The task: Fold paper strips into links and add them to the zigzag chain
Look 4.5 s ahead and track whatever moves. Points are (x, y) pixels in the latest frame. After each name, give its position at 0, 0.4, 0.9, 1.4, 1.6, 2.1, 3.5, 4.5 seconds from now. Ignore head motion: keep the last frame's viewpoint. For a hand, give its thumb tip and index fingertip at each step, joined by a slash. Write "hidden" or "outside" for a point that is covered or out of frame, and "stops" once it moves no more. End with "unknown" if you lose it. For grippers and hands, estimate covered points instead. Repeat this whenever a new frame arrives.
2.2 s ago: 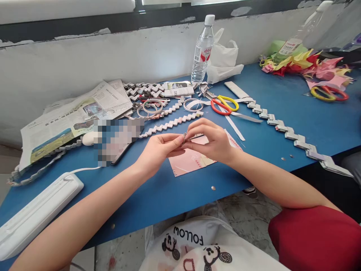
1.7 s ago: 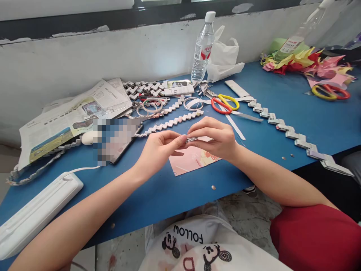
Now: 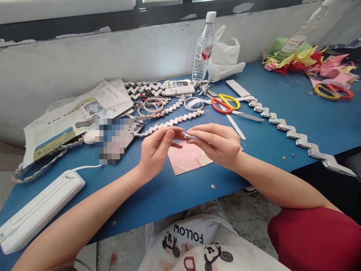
folded newspaper strip: (191, 137) (186, 142) (183, 142) (188, 137) (196, 134) (196, 134) hidden hidden
long narrow zigzag paper chain: (161, 126) (161, 126) (161, 126) (161, 126) (161, 126) (156, 133) (149, 190) (151, 188)
left hand: (176, 135)/(184, 133) (182, 140)/(181, 146) (179, 140)/(172, 150) (178, 135)/(173, 148) (180, 138)/(175, 151) (176, 137)/(174, 148) (180, 134)/(180, 132) (180, 135)/(178, 133)
right hand: (189, 143)/(185, 140) (180, 149)/(188, 149) (177, 147)/(189, 151) (188, 129)/(186, 131) (205, 110)/(205, 111) (193, 116)/(197, 112) (183, 132)/(184, 138) (189, 135)/(185, 139)

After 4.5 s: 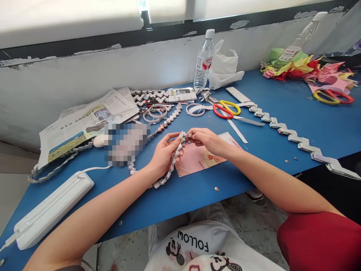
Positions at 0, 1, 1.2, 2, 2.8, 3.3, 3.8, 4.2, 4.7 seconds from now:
long narrow zigzag paper chain: (160, 182) (162, 180) (161, 181) (158, 180) (157, 179) (164, 174) (135, 164) (135, 164) (133, 154)
left hand: (184, 138)/(182, 136) (190, 143)/(188, 139) (190, 144)/(187, 142) (191, 147)/(185, 145) (184, 138)/(183, 132) (186, 139)/(187, 134) (187, 146)/(194, 142) (187, 147)/(195, 142) (192, 147)/(191, 143)
right hand: (192, 138)/(189, 142) (189, 143)/(195, 146) (190, 141)/(194, 147) (192, 146)/(193, 153) (186, 142)/(188, 142) (188, 138)/(188, 138) (197, 144)/(191, 146) (198, 145)/(191, 146) (195, 144)/(190, 146)

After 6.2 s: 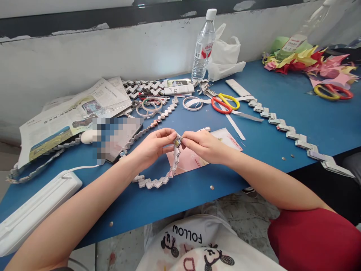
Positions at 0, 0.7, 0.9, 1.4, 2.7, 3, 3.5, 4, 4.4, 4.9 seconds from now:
long narrow zigzag paper chain: (149, 184) (148, 185) (148, 185) (149, 184) (151, 181) (152, 181) (120, 160) (120, 162) (153, 182) (153, 184)
left hand: (181, 133)/(177, 138) (183, 137)/(179, 139) (184, 140)/(179, 141) (187, 138)/(177, 137) (181, 136)/(179, 128) (183, 139)/(183, 135) (187, 150)/(190, 143) (183, 148)/(180, 152) (177, 142)/(177, 149) (184, 142)/(177, 145)
right hand: (183, 140)/(184, 149) (185, 144)/(192, 152) (185, 145)/(193, 153) (181, 140)/(185, 150) (184, 136)/(187, 140) (185, 139)/(187, 142) (193, 139)/(187, 140) (192, 139)/(190, 140) (188, 140)/(188, 143) (187, 141)/(185, 142)

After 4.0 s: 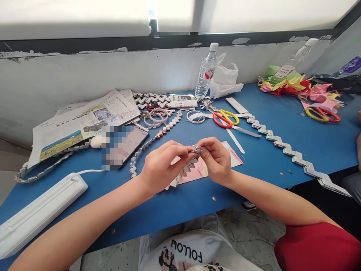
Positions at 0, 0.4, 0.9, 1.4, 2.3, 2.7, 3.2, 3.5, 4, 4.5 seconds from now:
long narrow zigzag paper chain: (134, 166) (161, 187) (161, 189) (158, 189) (156, 189) (155, 189) (158, 190) stops
left hand: (191, 157)/(189, 160) (185, 151)/(185, 157) (192, 151)/(185, 153) (193, 150)/(181, 150) (188, 143)/(182, 139) (189, 144)/(183, 140) (193, 146)/(187, 143) (192, 146)/(187, 145) stops
right hand: (199, 149)/(197, 150) (195, 149)/(194, 153) (194, 150)/(191, 151) (193, 147)/(191, 152) (194, 145)/(193, 143) (193, 147)/(193, 145) (195, 146)/(194, 145) (192, 147)/(195, 145) (191, 149)/(192, 148) (191, 150)/(192, 148)

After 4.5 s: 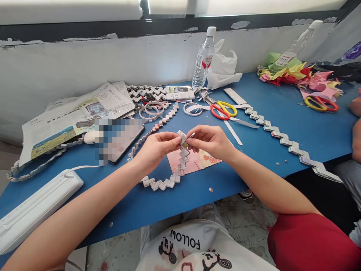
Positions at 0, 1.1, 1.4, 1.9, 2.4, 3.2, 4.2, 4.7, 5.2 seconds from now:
long narrow zigzag paper chain: (153, 184) (154, 184) (154, 184) (156, 186) (158, 188) (129, 165) (128, 164) (127, 163) (148, 180)
left hand: (185, 139)/(184, 140) (186, 140)/(184, 141) (186, 140)/(184, 141) (189, 142)/(184, 143) (188, 141)/(183, 141) (185, 147)/(190, 144) (191, 148)/(189, 145) (191, 142)/(184, 143) (180, 134)/(177, 138)
right hand: (186, 142)/(187, 141) (186, 143)/(187, 142) (186, 142)/(187, 142) (188, 141)/(190, 141) (185, 144)/(187, 142) (194, 146)/(193, 147) (193, 145)/(191, 145) (190, 146)/(189, 147) (185, 139)/(183, 138)

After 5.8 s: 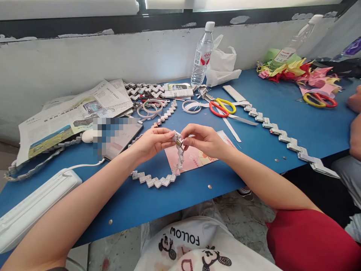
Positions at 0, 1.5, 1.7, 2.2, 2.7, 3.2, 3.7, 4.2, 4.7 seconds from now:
long narrow zigzag paper chain: (147, 180) (147, 186) (146, 186) (147, 185) (145, 185) (146, 187) (148, 185) (155, 179) (156, 181)
left hand: (178, 134)/(176, 137) (186, 140)/(180, 143) (183, 136)/(177, 139) (185, 135)/(178, 137) (184, 136)/(179, 140) (177, 135)/(173, 138) (183, 138)/(177, 141) (187, 137)/(183, 129) (185, 143)/(188, 143)
right hand: (183, 142)/(182, 141) (181, 145)/(186, 147) (177, 142)/(183, 143) (181, 139)/(183, 140) (182, 141)/(185, 142) (184, 142)/(185, 140) (186, 143)/(184, 143) (191, 132)/(188, 130) (191, 140)/(187, 142)

